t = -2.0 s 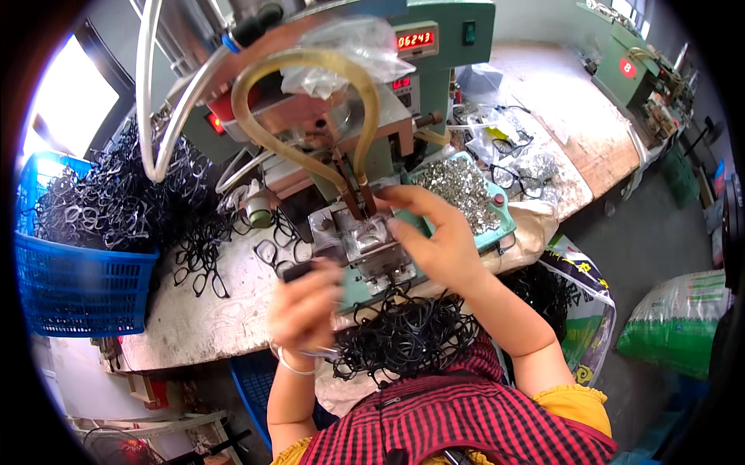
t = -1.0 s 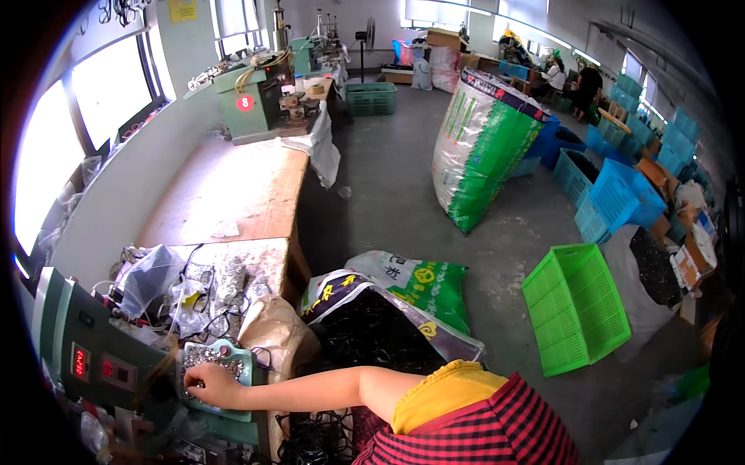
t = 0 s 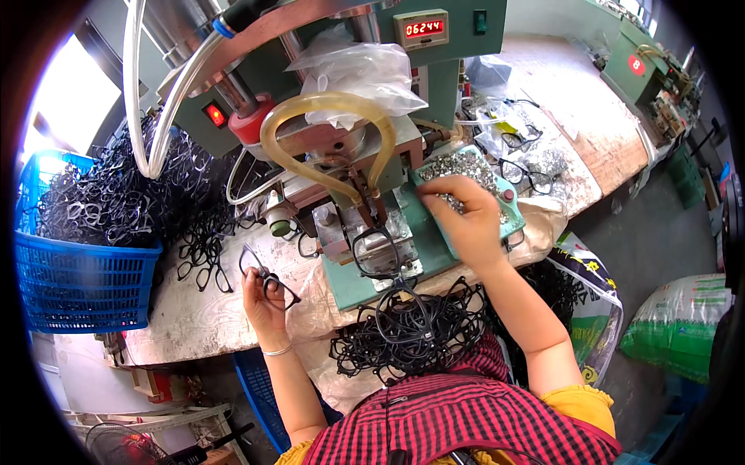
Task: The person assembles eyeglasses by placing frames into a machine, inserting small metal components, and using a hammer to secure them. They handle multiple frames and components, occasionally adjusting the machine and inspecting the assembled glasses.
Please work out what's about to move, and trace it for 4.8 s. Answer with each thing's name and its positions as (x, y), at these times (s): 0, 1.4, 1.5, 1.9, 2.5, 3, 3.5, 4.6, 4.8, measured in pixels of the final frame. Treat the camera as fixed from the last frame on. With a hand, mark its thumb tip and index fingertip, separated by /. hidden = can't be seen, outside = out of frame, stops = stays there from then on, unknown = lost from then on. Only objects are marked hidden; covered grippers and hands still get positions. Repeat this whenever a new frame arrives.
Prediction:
black eyeglass frame: (269, 279) (392, 290) (391, 284) (391, 284) (391, 284) hidden hidden hidden hidden
black eyeglass frame: hidden hidden hidden (215, 270) (261, 258) (232, 262) (400, 276) (395, 279) (395, 279)
black eyeglass frame: hidden hidden hidden hidden hidden hidden hidden (233, 256) (256, 258)
left hand: (251, 277)/(253, 271) (392, 304)/(396, 286) (375, 322)/(365, 309) (209, 253)/(202, 259) (251, 242)/(258, 246) (228, 278)/(229, 264) (402, 292)/(401, 285) (227, 257)/(230, 245) (248, 260)/(248, 247)
right hand: (431, 201)/(427, 192) (446, 187)/(446, 180) (471, 186)/(470, 181) (459, 179)/(453, 172) (429, 220)/(430, 210) (381, 218)/(387, 183) (476, 190)/(476, 184) (480, 197)/(478, 189) (504, 220)/(503, 213)

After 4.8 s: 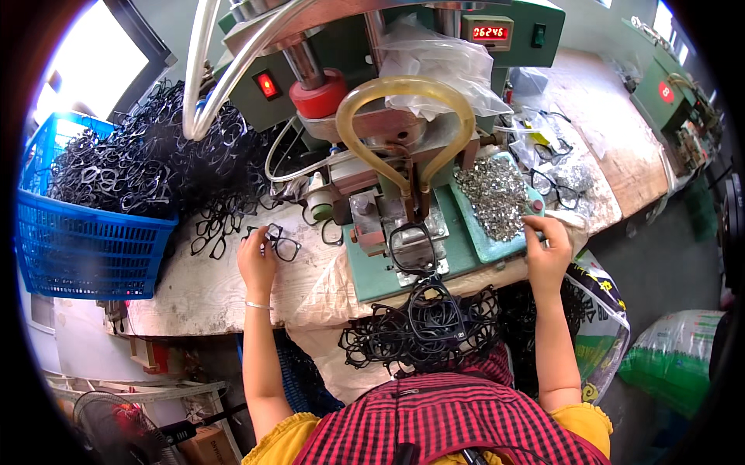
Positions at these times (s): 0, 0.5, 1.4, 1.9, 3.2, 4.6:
black eyeglass frame: (271, 242) (277, 240) (411, 274) (423, 278) hidden hidden
black eyeglass frame: hidden (271, 260) (271, 260) (271, 260) (306, 243) (422, 280)
left hand: (264, 243)/(266, 230) (280, 241)/(290, 232) (431, 288)/(439, 276) (223, 288)/(218, 281) (296, 230)/(292, 241) (382, 421)/(399, 404)
right hand: (529, 227)/(529, 221) (430, 212)/(446, 170) (474, 192)/(477, 185) (531, 201)/(528, 196) (422, 212)/(440, 164) (493, 198)/(493, 191)

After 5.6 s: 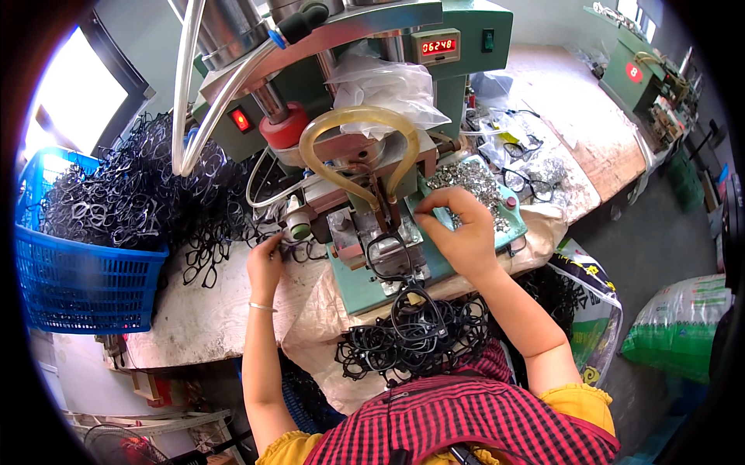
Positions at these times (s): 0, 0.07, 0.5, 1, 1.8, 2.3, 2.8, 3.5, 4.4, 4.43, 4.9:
black eyeglass frame: (293, 249) (283, 250) (251, 283) (403, 276) hidden hidden hidden hidden hidden hidden hidden
black eyeglass frame: hidden hidden hidden hidden hidden hidden hidden (270, 231) (409, 279) (410, 279) (404, 283)
left hand: (277, 248)/(279, 235) (263, 240)/(265, 233) (280, 266)/(266, 250) (392, 287)/(402, 278) (408, 292)/(409, 282) (396, 273)/(397, 260) (306, 226)/(304, 215) (280, 235)/(279, 219) (409, 292)/(415, 284) (409, 291)/(414, 283) (331, 312)/(330, 302)
right hand: (424, 218)/(426, 208) (413, 220)/(417, 210) (390, 223)/(403, 196) (433, 219)/(429, 198) (443, 193)/(447, 184) (437, 192)/(438, 186) (435, 213)/(434, 207) (388, 226)/(398, 193) (477, 205)/(480, 201) (474, 207)/(477, 203) (488, 196)/(489, 188)

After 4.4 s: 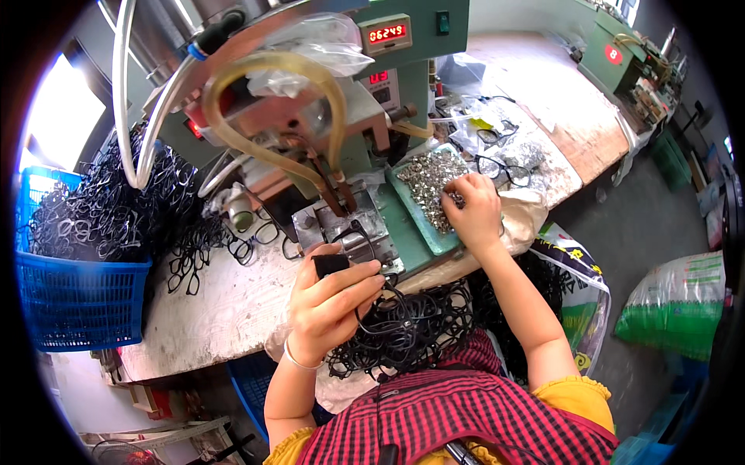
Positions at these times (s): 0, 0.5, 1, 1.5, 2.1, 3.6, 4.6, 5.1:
black eyeglass frame: hidden hidden (244, 238) (242, 268) (227, 297) (384, 276) hidden hidden
black eyeglass frame: hidden hidden hidden hidden hidden (222, 245) (230, 254) (372, 277)
left hand: (376, 289)/(380, 281) (304, 315)/(301, 305) (251, 246)/(245, 235) (240, 267)/(243, 268) (228, 274)/(244, 255) (231, 236)/(222, 237) (226, 266)/(222, 254) (379, 291)/(381, 283)
right hand: (445, 198)/(448, 194) (459, 186)/(459, 177) (429, 192)/(429, 185) (392, 212)/(388, 201) (370, 235)/(369, 195) (441, 191)/(439, 183) (358, 223)/(361, 187) (445, 202)/(447, 193)

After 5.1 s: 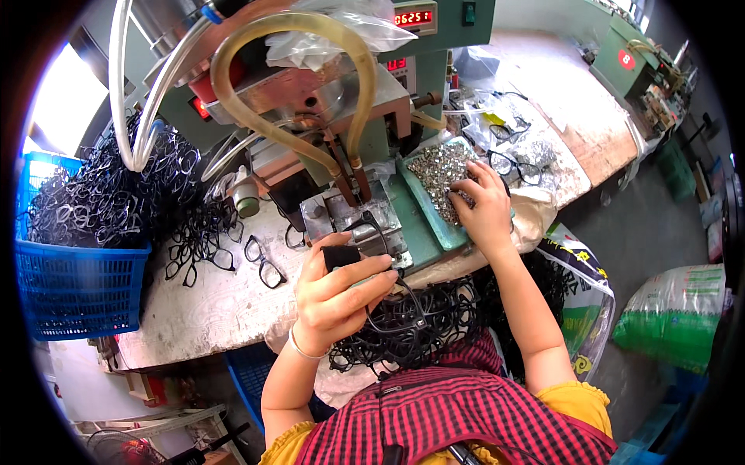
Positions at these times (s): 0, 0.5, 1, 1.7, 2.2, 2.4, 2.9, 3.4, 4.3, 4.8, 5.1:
black eyeglass frame: hidden hidden (209, 258) (250, 267) (243, 260) (381, 272) (383, 276) (383, 276) (383, 276) hidden hidden
black eyeglass frame: hidden hidden hidden (215, 276) (215, 276) (215, 276) (215, 276) (215, 276) (250, 255) (344, 297) (379, 270)
left hand: (387, 285)/(391, 277) (298, 303)/(293, 291) (220, 256)/(216, 248) (236, 258)/(246, 256) (265, 269)/(270, 250) (388, 285)/(385, 275) (357, 373)/(377, 365) outside (240, 266)/(244, 254) (350, 281)/(353, 276) (384, 288)/(390, 280)
right hand: (455, 195)/(457, 186) (435, 181)/(434, 173) (452, 178)/(450, 172) (379, 206)/(386, 174) (379, 224)/(382, 181) (443, 192)/(442, 180) (421, 178)/(421, 173) (450, 179)/(446, 174) (377, 211)/(386, 176) (412, 206)/(411, 181) (445, 198)/(448, 191)

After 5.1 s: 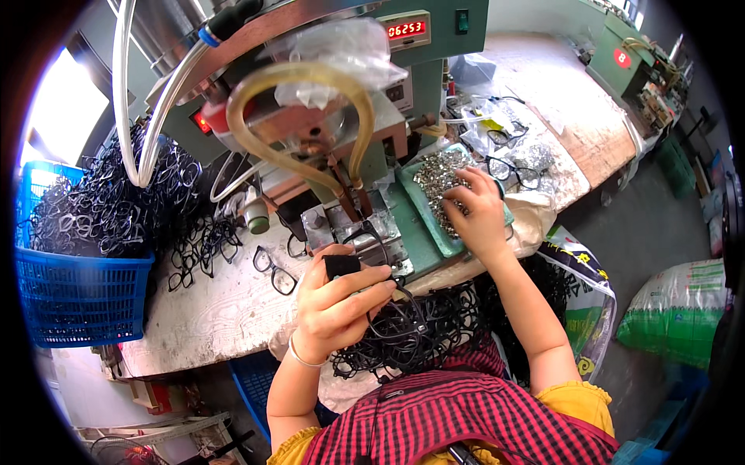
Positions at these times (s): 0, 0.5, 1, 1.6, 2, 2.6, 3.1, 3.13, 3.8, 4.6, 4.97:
black eyeglass frame: (274, 270) (274, 270) (256, 261) (247, 259) (228, 289) (381, 278) (395, 280) (395, 280) (395, 280) hidden hidden
black eyeglass frame: hidden hidden hidden hidden hidden hidden (242, 255) (242, 255) (249, 271) (254, 296) (384, 275)
left hand: (387, 294)/(392, 286) (216, 314)/(211, 308) (269, 270)/(252, 259) (248, 245)/(249, 255) (239, 283)/(241, 275) (394, 288)/(400, 278) (251, 270)/(245, 261) (253, 257)/(249, 248) (267, 276)/(256, 260) (261, 313)/(257, 300) (390, 294)/(397, 281)
right hand: (447, 203)/(450, 196) (493, 191)/(488, 183) (472, 203)/(473, 195) (382, 213)/(383, 192) (371, 232)/(375, 187) (440, 209)/(440, 201) (480, 183)/(477, 175) (469, 180)/(467, 172) (468, 223)/(465, 214) (374, 237)/(378, 186) (456, 201)/(459, 193)

